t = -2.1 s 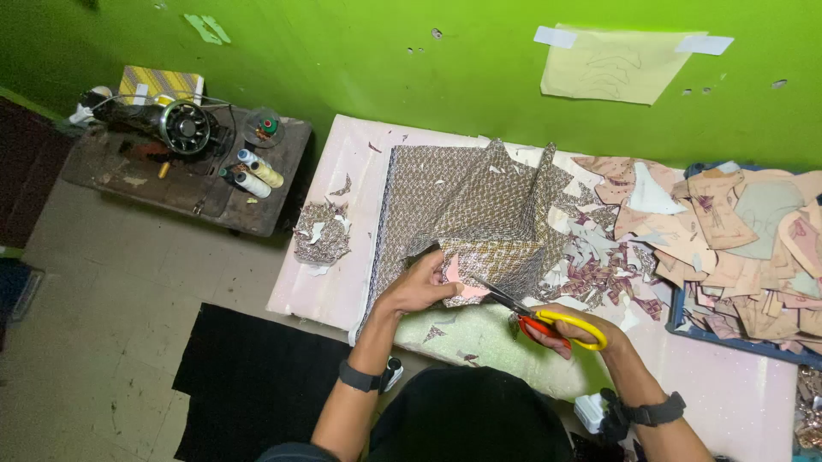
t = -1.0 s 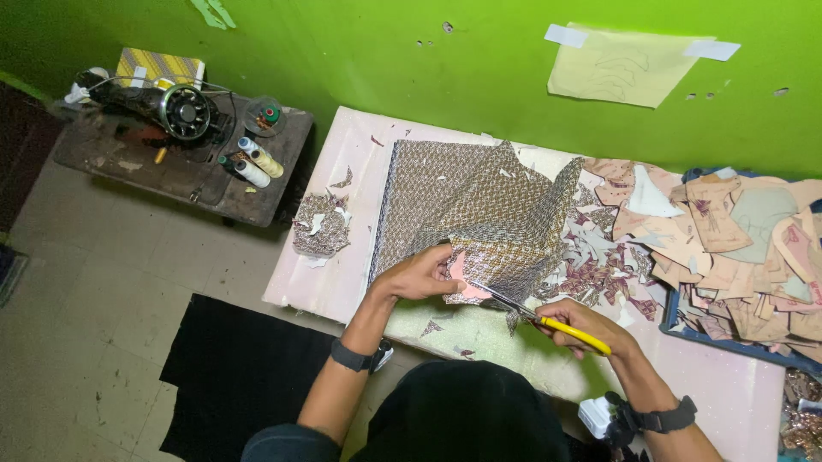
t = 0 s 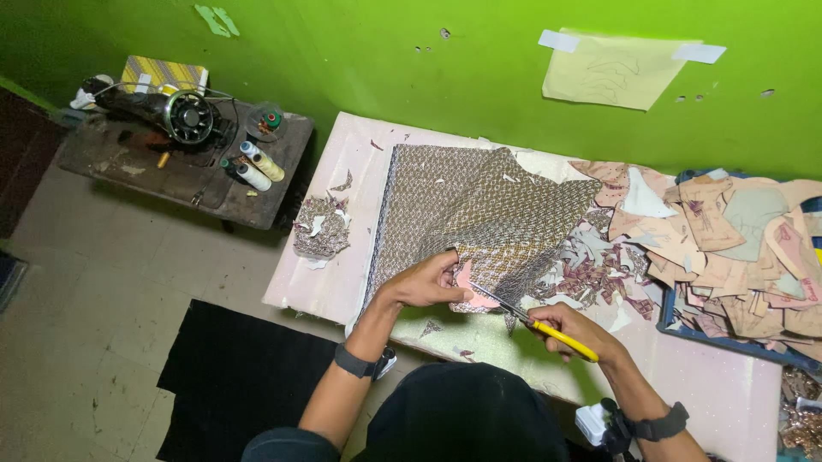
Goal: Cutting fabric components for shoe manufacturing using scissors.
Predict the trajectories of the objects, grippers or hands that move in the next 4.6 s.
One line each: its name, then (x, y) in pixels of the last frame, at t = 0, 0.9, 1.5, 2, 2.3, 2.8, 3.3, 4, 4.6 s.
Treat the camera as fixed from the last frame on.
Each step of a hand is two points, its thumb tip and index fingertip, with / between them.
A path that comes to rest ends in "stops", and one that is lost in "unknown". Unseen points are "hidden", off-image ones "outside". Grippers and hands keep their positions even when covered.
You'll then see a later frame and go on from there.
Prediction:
scissors with yellow and red handles: (528, 320) (532, 323) (526, 314) (525, 311) (526, 311) (535, 311) (539, 309) (540, 308) (537, 298)
pink template with patterned fabric cutout: (469, 290) (487, 283) (501, 280) (508, 282) (509, 282) (511, 297) (490, 300) (482, 302) (474, 299)
left hand: (470, 298)/(484, 265) (492, 293)/(496, 252) (506, 288)/(507, 249) (511, 291)/(513, 246) (514, 290)/(515, 247) (511, 303)/(516, 253) (484, 306)/(491, 248) (477, 307)/(488, 249) (468, 308)/(486, 248)
right hand: (533, 335)/(545, 338) (542, 339)/(533, 338) (547, 333)/(525, 337) (546, 330)/(522, 336) (547, 332)/(522, 338) (565, 322)/(525, 332) (571, 325)/(539, 339) (575, 323)/(550, 340) (567, 314)/(552, 323)

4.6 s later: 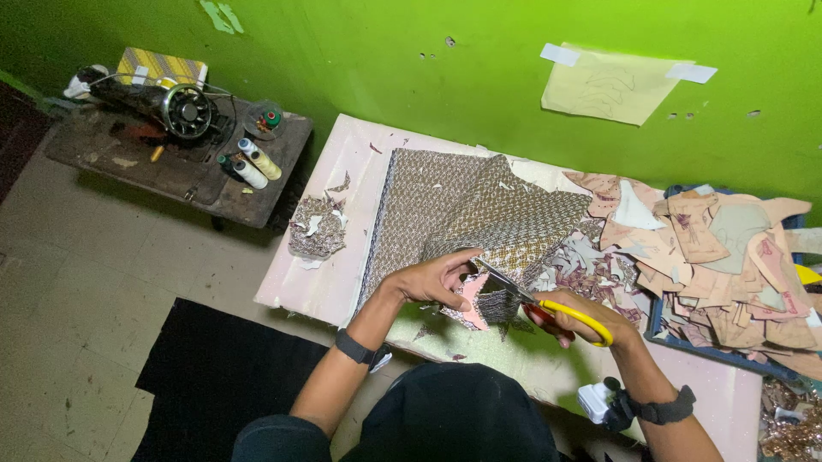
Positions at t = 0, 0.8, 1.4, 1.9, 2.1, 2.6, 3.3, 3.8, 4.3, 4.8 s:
scissors with yellow and red handles: (533, 300) (536, 300) (537, 299) (554, 279) (558, 287) (645, 320) outside outside outside outside
pink template with patterned fabric cutout: (470, 300) (463, 308) (453, 310) (421, 283) (464, 281) (567, 311) (773, 388) outside outside outside
brown patterned fabric sheet: (462, 222) (469, 223) (469, 220) (461, 248) stops
left hand: (464, 309)/(483, 251) (457, 313)/(490, 265) (446, 316)/(499, 277) (417, 291)/(432, 250) (463, 285)/(457, 227) (564, 312)/(550, 238) (760, 389)/(750, 366) outside outside outside
right hand: (563, 316)/(546, 326) (564, 321)/(558, 316) (572, 327)/(562, 314) (537, 303)/(553, 310) (534, 307)/(544, 313) (585, 333)/(605, 328) (801, 405)/outside outside outside outside

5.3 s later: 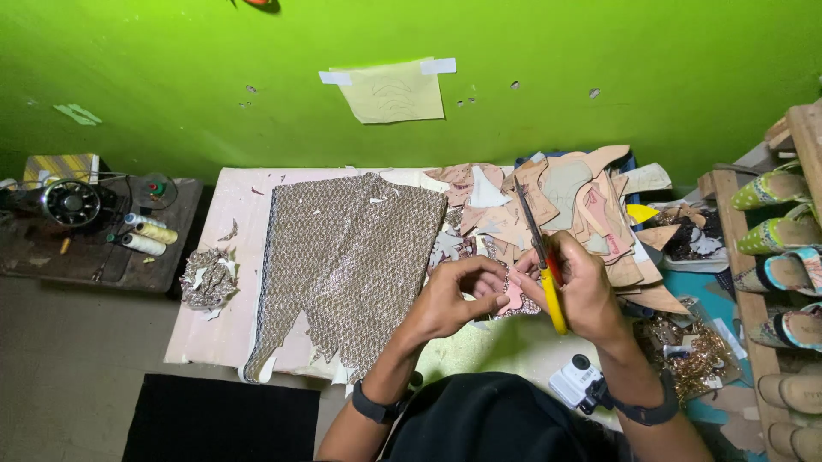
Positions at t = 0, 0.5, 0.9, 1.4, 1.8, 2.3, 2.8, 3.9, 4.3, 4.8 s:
scissors with yellow and red handles: (543, 262) (553, 257) (542, 260) (557, 249) (542, 247) (522, 253) (535, 247) (527, 258) (545, 247) (543, 246)
pink template with patterned fabric cutout: (514, 294) (512, 293) (510, 299) (504, 282) (498, 277) (492, 280) (485, 256) stops
left hand: (503, 299)/(505, 279) (499, 297)/(503, 276) (487, 297)/(503, 277) (490, 297)/(493, 263) (486, 284)/(487, 263) (481, 270)/(482, 265) (463, 255)/(467, 257) (459, 253)/(464, 252) (462, 259)/(468, 250) (466, 261)/(469, 254)

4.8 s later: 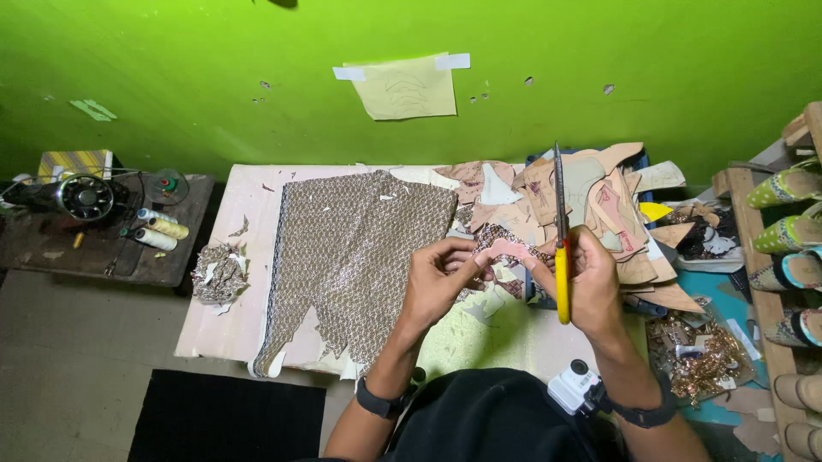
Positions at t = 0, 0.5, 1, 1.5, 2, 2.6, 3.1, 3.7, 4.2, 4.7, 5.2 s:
scissors with yellow and red handles: (561, 243) (557, 240) (551, 241) (544, 243) (544, 241) (525, 298) (510, 297) (509, 295) (513, 296) (511, 295) (523, 283)
pink template with patterned fabric cutout: (503, 248) (504, 249) (496, 248) (494, 252) (494, 250) (447, 230) (452, 233) (453, 234) (451, 232) (455, 238) (455, 238)
left hand: (482, 256)/(485, 250) (482, 255)/(482, 255) (495, 258)/(480, 247) (496, 256)/(482, 246) (507, 268)/(492, 246) (462, 240)/(440, 228) (467, 242)/(448, 228) (470, 244)/(452, 231) (467, 245)/(446, 229) (472, 250)/(453, 234) (473, 251)/(451, 233)
right hand: (526, 262)/(550, 252) (526, 262)/(546, 253) (521, 261)/(538, 251) (514, 262)/(529, 252) (516, 261)/(531, 247) (514, 310)/(513, 304) (506, 313)/(493, 303) (501, 308)/(504, 311) (502, 314)/(517, 310) (500, 310)/(513, 308) (513, 305)/(516, 303)

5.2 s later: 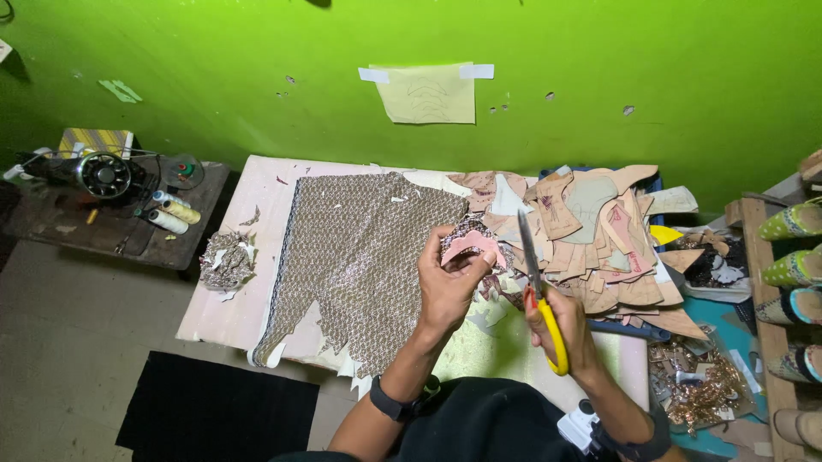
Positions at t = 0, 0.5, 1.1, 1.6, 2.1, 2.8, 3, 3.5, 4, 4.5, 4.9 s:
scissors with yellow and red handles: (537, 290) (562, 264) (563, 262) (570, 260) (570, 260) (573, 260) (570, 268) (530, 311) stops
pink template with patterned fabric cutout: (473, 240) (500, 267) (501, 265) (508, 260) (510, 261) (512, 262) (501, 256) (489, 247) (495, 251) stops
left hand: (490, 254)/(468, 235) (515, 290)/(500, 262) (501, 267)/(500, 255) (505, 265)/(506, 263) (501, 261)/(507, 257) (514, 274)/(512, 262) (503, 264)/(500, 255) (493, 256)/(488, 248) (497, 260)/(494, 252) stops
right hand: (526, 311)/(528, 309) (522, 282)/(538, 273) (521, 279)/(541, 271) (523, 275)/(543, 270) (522, 276)/(543, 269) (526, 273)/(546, 267) (529, 284)/(541, 282) (531, 328)/(511, 318) (527, 327)/(513, 325) (535, 334)/(519, 327) (532, 338)/(521, 327)

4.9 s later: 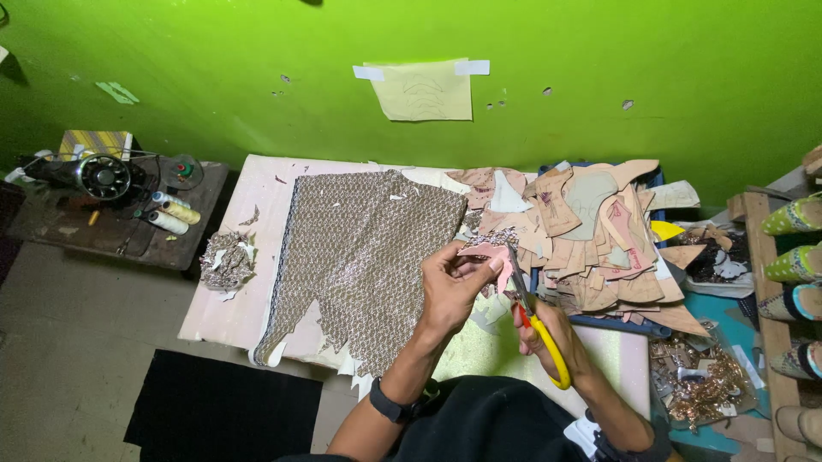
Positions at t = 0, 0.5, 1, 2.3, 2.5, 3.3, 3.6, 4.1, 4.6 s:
scissors with yellow and red handles: (528, 309) (527, 307) (526, 302) (577, 268) (576, 269) (543, 297) (524, 311) stops
pink template with patterned fabric cutout: (495, 253) (494, 252) (501, 256) (504, 285) (507, 289) (478, 263) (483, 270) stops
left hand: (495, 263)/(491, 252) (496, 264)/(492, 252) (503, 265)/(497, 257) (502, 294)/(497, 286) (508, 303)/(502, 294) (478, 263)/(479, 261) (485, 270)/(487, 265) stops
right hand: (529, 336)/(519, 325) (529, 337)/(521, 325) (529, 328)/(512, 313) (528, 293)/(544, 277) (527, 293)/(540, 280) (539, 316)/(531, 318) (525, 331)/(516, 329) (522, 336)/(523, 331) (541, 335)/(523, 334)

